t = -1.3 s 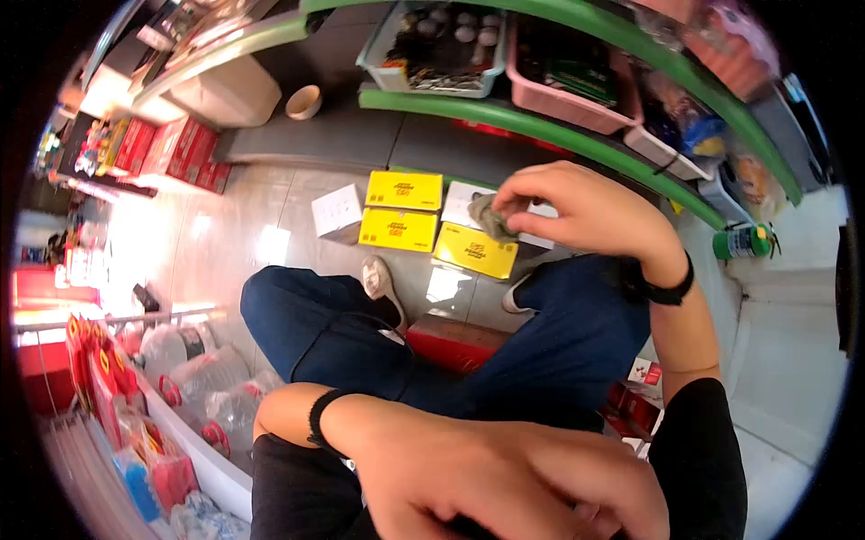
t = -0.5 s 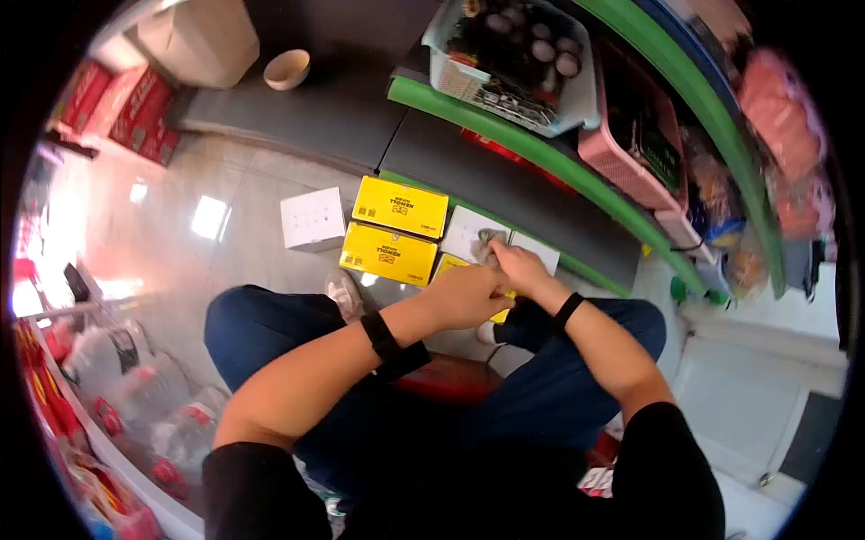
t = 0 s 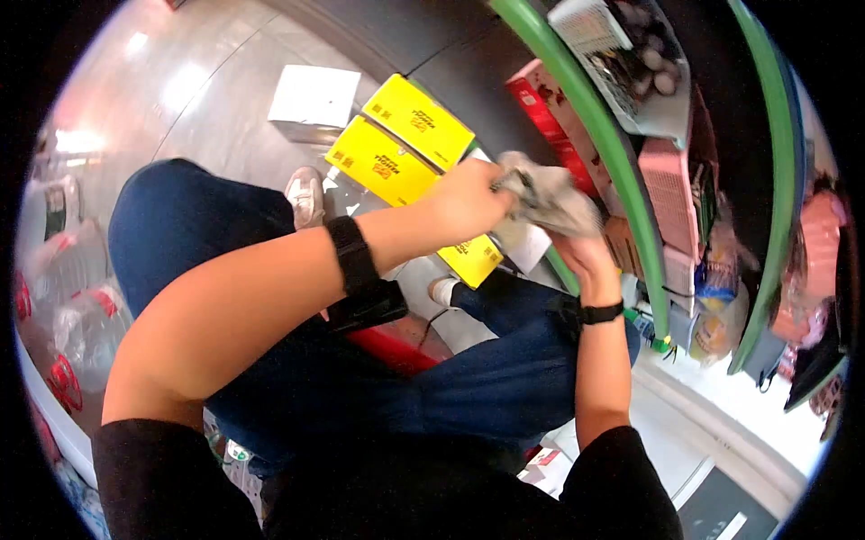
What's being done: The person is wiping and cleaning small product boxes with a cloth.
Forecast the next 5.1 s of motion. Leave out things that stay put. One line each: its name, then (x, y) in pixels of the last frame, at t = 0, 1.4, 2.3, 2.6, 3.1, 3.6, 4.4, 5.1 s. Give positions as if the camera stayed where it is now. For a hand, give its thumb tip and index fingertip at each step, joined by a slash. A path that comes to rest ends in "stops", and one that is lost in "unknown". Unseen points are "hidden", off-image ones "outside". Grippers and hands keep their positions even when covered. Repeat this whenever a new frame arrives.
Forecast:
grey-green cleaning cloth: (547, 196) (571, 218) (555, 166) (622, 146) (606, 154) (550, 173) (551, 192) (544, 194)
left hand: (512, 203)/(501, 191) (557, 132)/(546, 122) (506, 97)/(515, 94) (546, 43)/(566, 39) (527, 39)/(536, 52) (525, 76)/(523, 80) (525, 100)/(521, 93) (555, 199)/(554, 178)
right hand: (548, 196)/(534, 176) (565, 233)/(564, 167) (619, 189)/(604, 171) (649, 209)/(649, 185) (665, 207)/(664, 170) (627, 191)/(592, 173) (584, 195)/(564, 176) (591, 185)/(540, 175)

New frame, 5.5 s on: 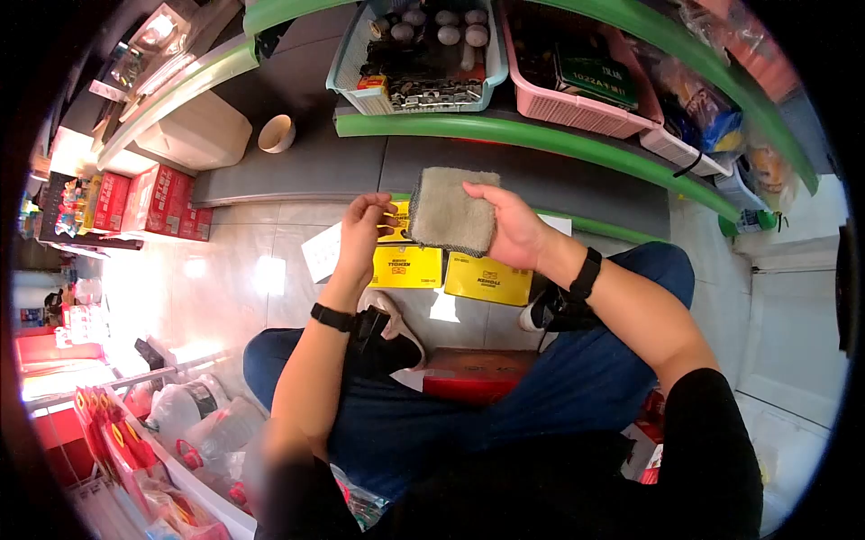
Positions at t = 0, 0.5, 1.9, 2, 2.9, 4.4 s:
grey-green cleaning cloth: (453, 211) (480, 245) (473, 208) (478, 208) (477, 197) (444, 202)
left hand: (381, 206)/(389, 200) (455, 156)/(452, 137) (465, 137)/(463, 129) (463, 139)/(461, 132) (455, 150)/(450, 143) (432, 257)/(424, 221)
right hand: (465, 184)/(438, 193) (476, 225)/(467, 239) (475, 192)/(482, 213) (483, 191)/(487, 214) (485, 181)/(484, 203) (445, 224)/(437, 172)

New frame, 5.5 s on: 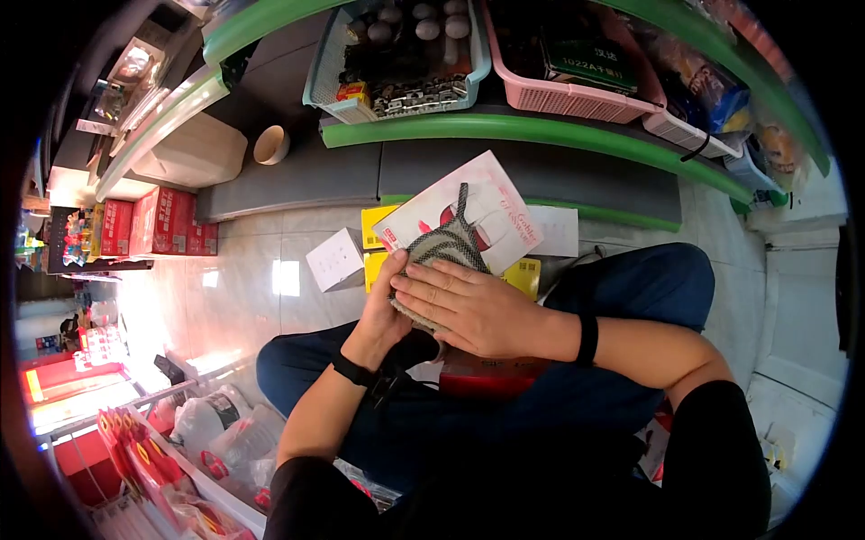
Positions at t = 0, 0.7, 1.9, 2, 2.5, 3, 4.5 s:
grey-green cleaning cloth: (443, 256) (499, 193) (468, 212) (481, 213) (487, 179) (483, 241) (452, 214)
red and white wine glass box: (459, 227) (447, 244) (468, 275) (470, 272) (453, 259) (411, 233) (438, 258)
left hand: (389, 248)/(421, 244) (408, 261)/(418, 238) (454, 290)/(434, 249) (449, 287)/(431, 248) (430, 269)/(406, 235) (362, 236)/(374, 223) (440, 270)/(386, 213)
right hand: (435, 333)/(401, 294) (463, 244)/(444, 193) (469, 222)/(459, 210) (482, 208)/(481, 206) (508, 169)/(481, 178) (491, 210)/(458, 226) (470, 220)/(470, 207)

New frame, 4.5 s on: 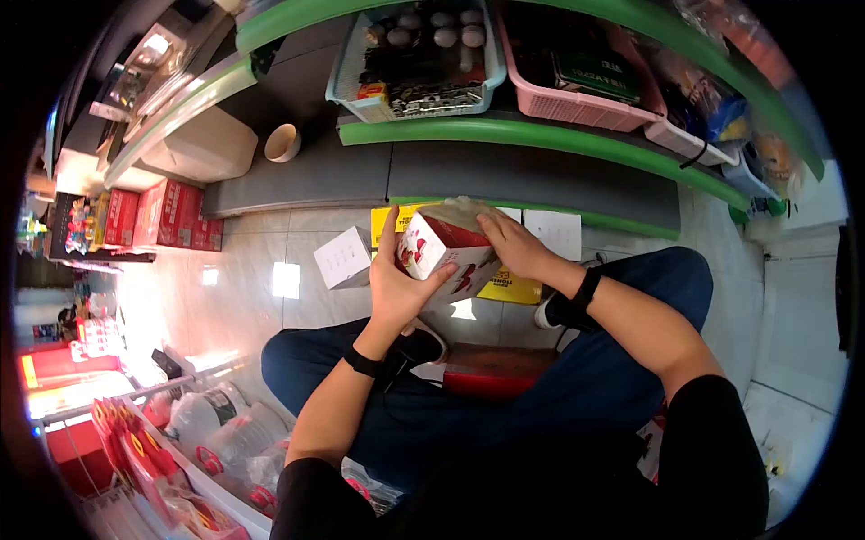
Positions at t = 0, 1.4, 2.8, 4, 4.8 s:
grey-green cleaning cloth: (462, 213) (475, 190) (485, 208) (447, 265) (459, 223)
red and white wine glass box: (449, 254) (469, 246) (475, 262) (444, 259) (482, 271)
left hand: (451, 264)/(402, 208) (462, 261)/(473, 213) (441, 284)/(455, 225) (463, 289)/(411, 215) (487, 311)/(437, 210)
right hand: (480, 219)/(480, 208) (495, 180)/(478, 188) (492, 202)/(493, 206) (454, 274)/(442, 241) (467, 236)/(456, 202)

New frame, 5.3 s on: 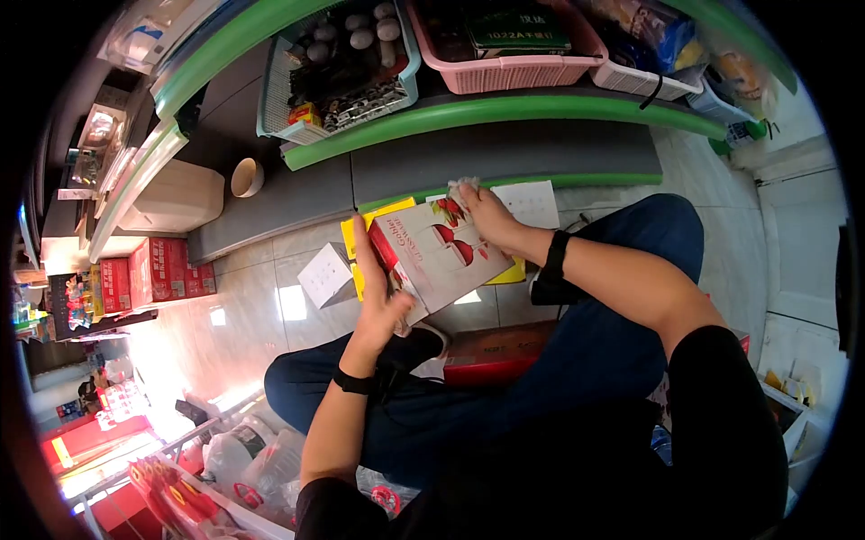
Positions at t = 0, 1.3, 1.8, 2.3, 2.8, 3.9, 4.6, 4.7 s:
grey-green cleaning cloth: (464, 190) (449, 182) (461, 231) (421, 329) (463, 244) (804, 312) hidden hidden
red and white wine glass box: (439, 256) (432, 265) (386, 236) (400, 231) (430, 243) (766, 145) (675, 292) (674, 294)
left hand: (420, 284)/(369, 223) (390, 270)/(377, 241) (339, 250)/(341, 238) (384, 239)/(359, 238) (431, 271)/(410, 217) (401, 280)/(397, 280) (438, 307)/(435, 296) (437, 309)/(434, 298)
right hand: (461, 184)/(460, 201) (464, 168)/(435, 190) (454, 207)/(439, 230) (416, 302)/(403, 320) (462, 265)/(424, 196) unknown

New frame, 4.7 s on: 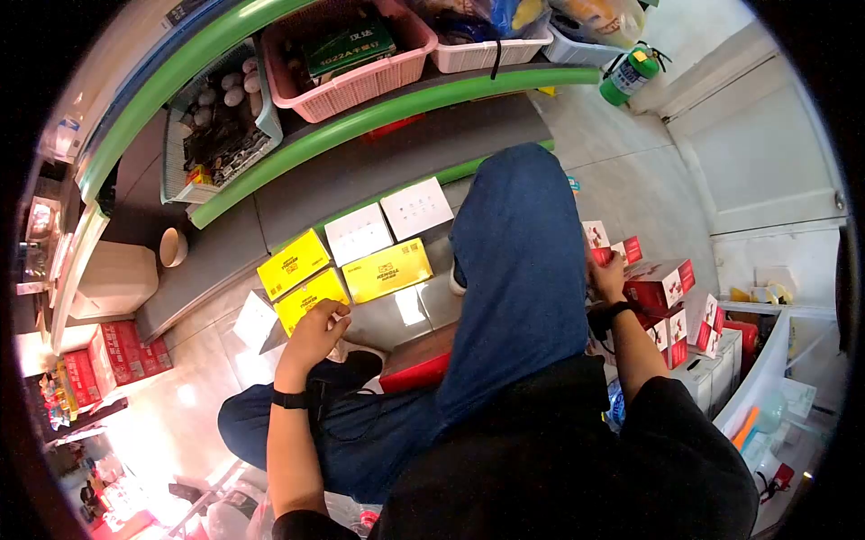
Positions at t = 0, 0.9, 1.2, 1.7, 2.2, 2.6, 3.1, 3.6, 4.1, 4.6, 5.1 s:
grey-green cleaning cloth: hidden (509, 143) (414, 181) (409, 164) (304, 203) (773, 144) (690, 83) (608, 243) (567, 300) (583, 318) (590, 300)
red and white wine glass box: (596, 246) (540, 269) (522, 277) (522, 277) (522, 277) (522, 277) (522, 277) (522, 277) (531, 295) (543, 304) (580, 251)
left hand: (347, 322)/(344, 313) (354, 292)/(348, 283) (350, 325)/(349, 321) (360, 312)/(360, 298) (377, 271)/(373, 265) (512, 253)/(530, 206) (605, 251)/(603, 252) (593, 311)/(593, 301) (583, 318)/(586, 307) (581, 295)/(588, 284) (568, 295)/(566, 290)
right hand: (590, 256)/(608, 253) (462, 127)/(477, 120) (384, 191)/(389, 185) (383, 169)/(392, 167) (274, 189)/(269, 167) unknown

